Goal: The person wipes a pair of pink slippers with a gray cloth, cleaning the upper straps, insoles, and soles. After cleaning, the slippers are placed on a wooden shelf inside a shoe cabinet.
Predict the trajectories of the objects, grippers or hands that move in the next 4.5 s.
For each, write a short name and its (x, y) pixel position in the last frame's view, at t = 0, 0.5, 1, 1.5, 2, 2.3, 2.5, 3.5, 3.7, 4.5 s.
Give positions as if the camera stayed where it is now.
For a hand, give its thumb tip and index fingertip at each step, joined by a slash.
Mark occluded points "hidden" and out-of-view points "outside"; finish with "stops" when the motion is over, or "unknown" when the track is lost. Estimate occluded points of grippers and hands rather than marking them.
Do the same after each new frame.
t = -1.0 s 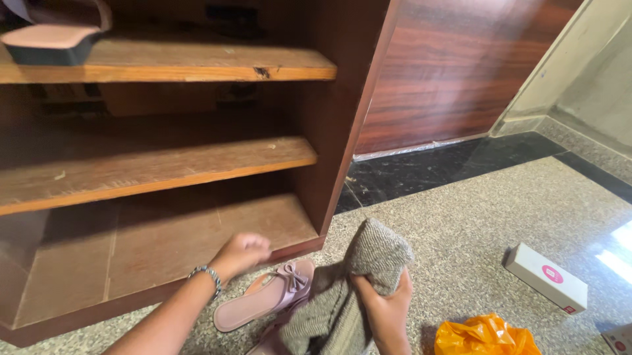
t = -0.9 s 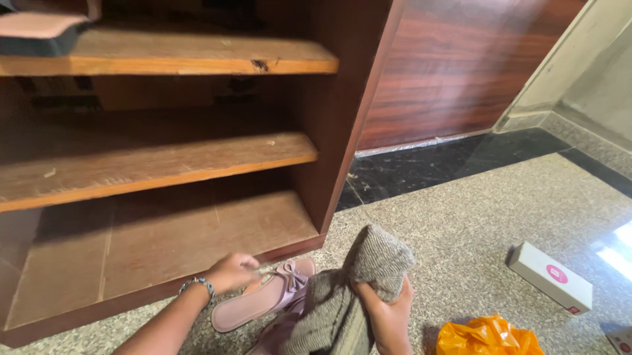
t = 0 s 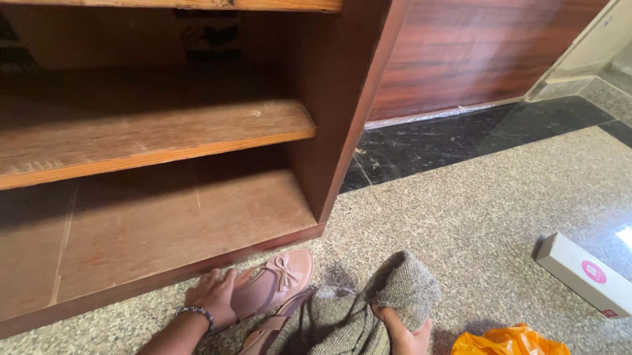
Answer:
pink slipper with bow: (275, 324) (275, 324) (285, 301) (230, 234) (245, 195) (255, 195) (244, 189) (225, 96) (238, 64) outside
gray cloth: (360, 314) (370, 322) (374, 319) (381, 312) (313, 304) (338, 300) (301, 232) outside outside outside
left hand: (225, 311)/(233, 270) (273, 324)/(269, 312) (263, 297)/(267, 291) (181, 235)/(165, 238) (76, 192)/(215, 189) (85, 214)/(259, 215) (60, 203)/(247, 195) (165, 45)/(226, 82) (213, 44)/(260, 59) unknown
right hand: (385, 309)/(391, 288) (393, 327)/(403, 300) (397, 335)/(400, 320) (387, 318)/(405, 287) (323, 312)/(344, 263) (356, 306)/(447, 247) (280, 249)/(390, 163) (139, 343)/(103, 203) (273, 132)/(318, 39) unknown

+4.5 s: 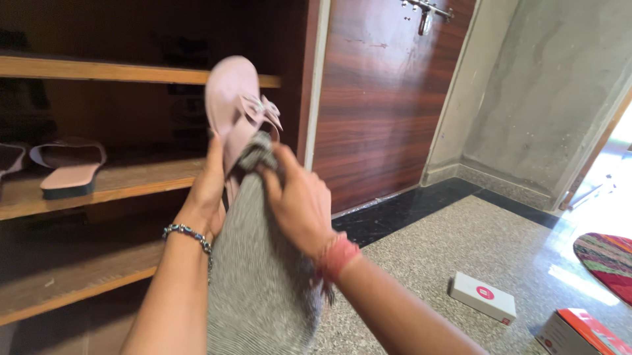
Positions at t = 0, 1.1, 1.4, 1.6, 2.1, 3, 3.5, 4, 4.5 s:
pink slipper with bow: (237, 128) (252, 155) (266, 163) (272, 166) (277, 160) (282, 143) (284, 139) (278, 160) (274, 152)
gray cloth: (259, 266) (253, 247) (253, 245) (248, 244) (280, 237) (294, 189) (284, 200) (278, 236) (274, 211)
left hand: (216, 134)/(245, 134) (232, 137)/(268, 159) (247, 146)/(280, 166) (251, 150)/(281, 171) (267, 141)/(286, 142) (264, 131)/(300, 140) (263, 121)/(288, 123) (264, 147)/(292, 152) (252, 145)/(284, 158)
right hand: (262, 167)/(271, 145) (267, 240)/(264, 211) (269, 215)/(270, 175) (262, 245)/(253, 207) (301, 165)/(323, 153) (279, 214)/(300, 168) (294, 211)/(291, 158) (293, 209)/(293, 157) (285, 253)/(277, 195)

